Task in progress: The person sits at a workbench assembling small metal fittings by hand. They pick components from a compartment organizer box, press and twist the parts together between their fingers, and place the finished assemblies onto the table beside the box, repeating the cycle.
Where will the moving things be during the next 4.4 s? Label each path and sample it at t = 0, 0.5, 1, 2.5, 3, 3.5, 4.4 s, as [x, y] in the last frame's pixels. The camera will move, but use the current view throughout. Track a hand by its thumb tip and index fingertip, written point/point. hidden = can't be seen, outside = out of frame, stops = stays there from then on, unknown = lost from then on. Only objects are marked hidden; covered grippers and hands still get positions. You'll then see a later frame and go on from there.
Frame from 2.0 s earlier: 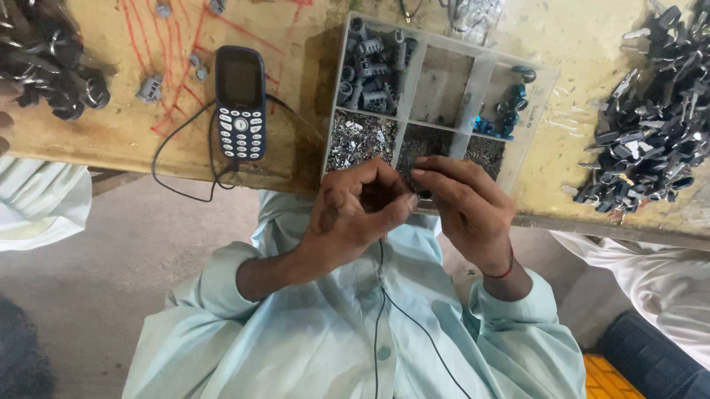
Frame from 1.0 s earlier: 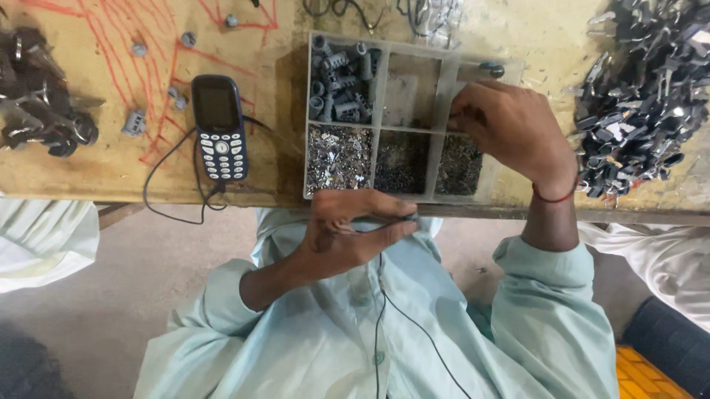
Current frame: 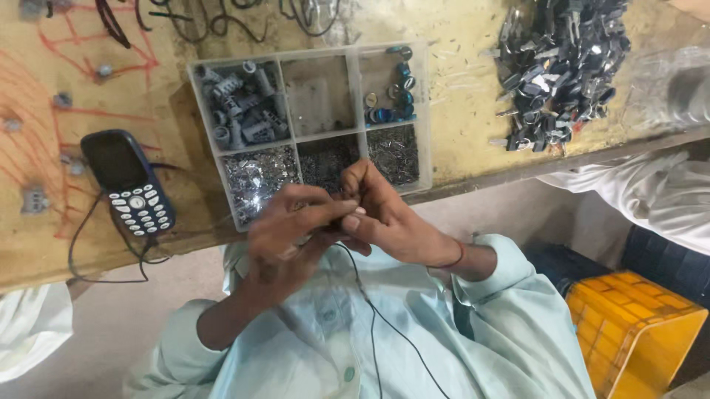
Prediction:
grey lock cylinder: hidden [340, 221] [360, 213] [437, 111] stops
blue lock cap: hidden [352, 218] [369, 208] [443, 119] stops
pair of black-headed keys: hidden [516, 79] [396, 199] [453, 136] stops
left hand: [346, 230]/[347, 202] [356, 222]/[353, 201] [353, 215]/[359, 195] [246, 204]/[236, 198] unknown
right hand: [341, 219]/[346, 190] [496, 84]/[502, 74] [413, 198]/[402, 192] [317, 191]/[314, 177] [284, 199]/[280, 174] [277, 214]/[271, 206] [302, 224]/[301, 209]

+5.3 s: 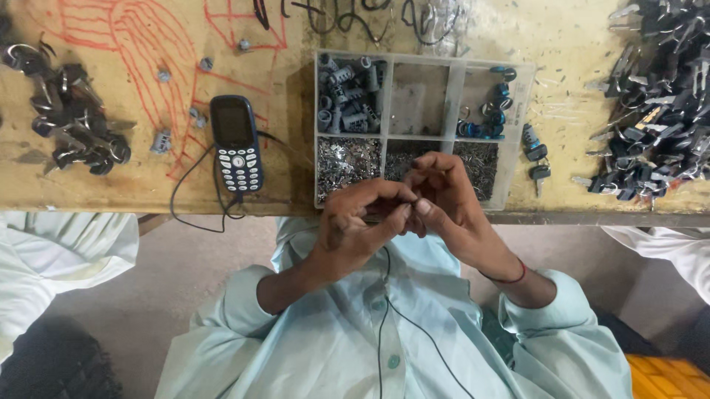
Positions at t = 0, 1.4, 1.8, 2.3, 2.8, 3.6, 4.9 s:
grey lock cylinder: hidden hidden hidden hidden [436, 198] [422, 209] [470, 162]
left hand: [406, 209]/[413, 197] [420, 219]/[422, 209] [417, 221]/[423, 216] [405, 218]/[410, 210] [405, 216]/[409, 210] [413, 217]/[406, 217] [430, 190]/[453, 169]
right hand: [422, 205]/[419, 168] [437, 218]/[442, 211] [431, 217]/[436, 218] [380, 108]/[367, 91] [432, 208]/[426, 174] [445, 207]/[431, 196] [490, 152]/[491, 139]

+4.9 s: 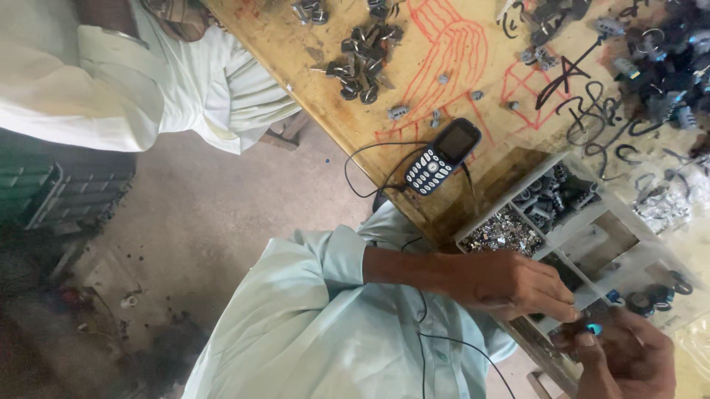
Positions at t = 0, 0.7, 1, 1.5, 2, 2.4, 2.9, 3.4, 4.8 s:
grey lock cylinder: [580, 327] [555, 309] [547, 316] hidden hidden hidden hidden hidden hidden
blue lock cap: [593, 329] [564, 318] [556, 324] [581, 307] [582, 310] [583, 313] [579, 329] [575, 345] hidden
left hand: [531, 317]/[572, 321] [524, 316]/[547, 316] [523, 325]/[543, 320] [534, 314]/[560, 320] [549, 338]/[578, 323] [566, 325]/[588, 310] [564, 340]/[602, 316] [539, 344]/[578, 332] [480, 263]/[495, 250]
right hand: [596, 333]/[606, 325] [557, 332]/[572, 311] [551, 340]/[561, 316] [586, 314]/[586, 312] [587, 320]/[585, 302] [634, 317]/[648, 312] [629, 324]/[648, 327] [593, 366]/[628, 394] [528, 311]/[539, 302]

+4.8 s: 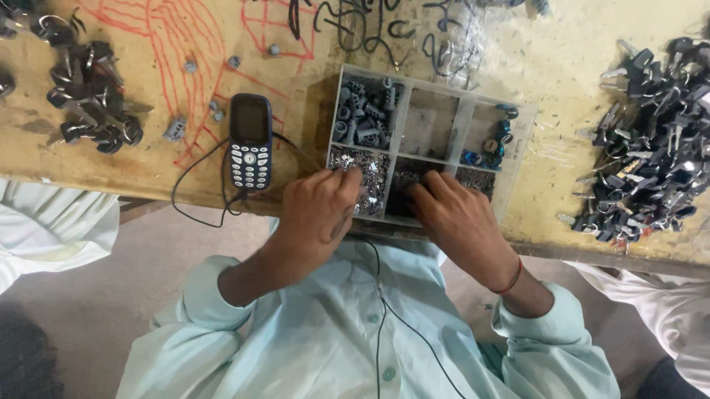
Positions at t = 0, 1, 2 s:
left hand: [354, 201]/[356, 182] [359, 210]/[358, 199] [358, 207]/[362, 194]

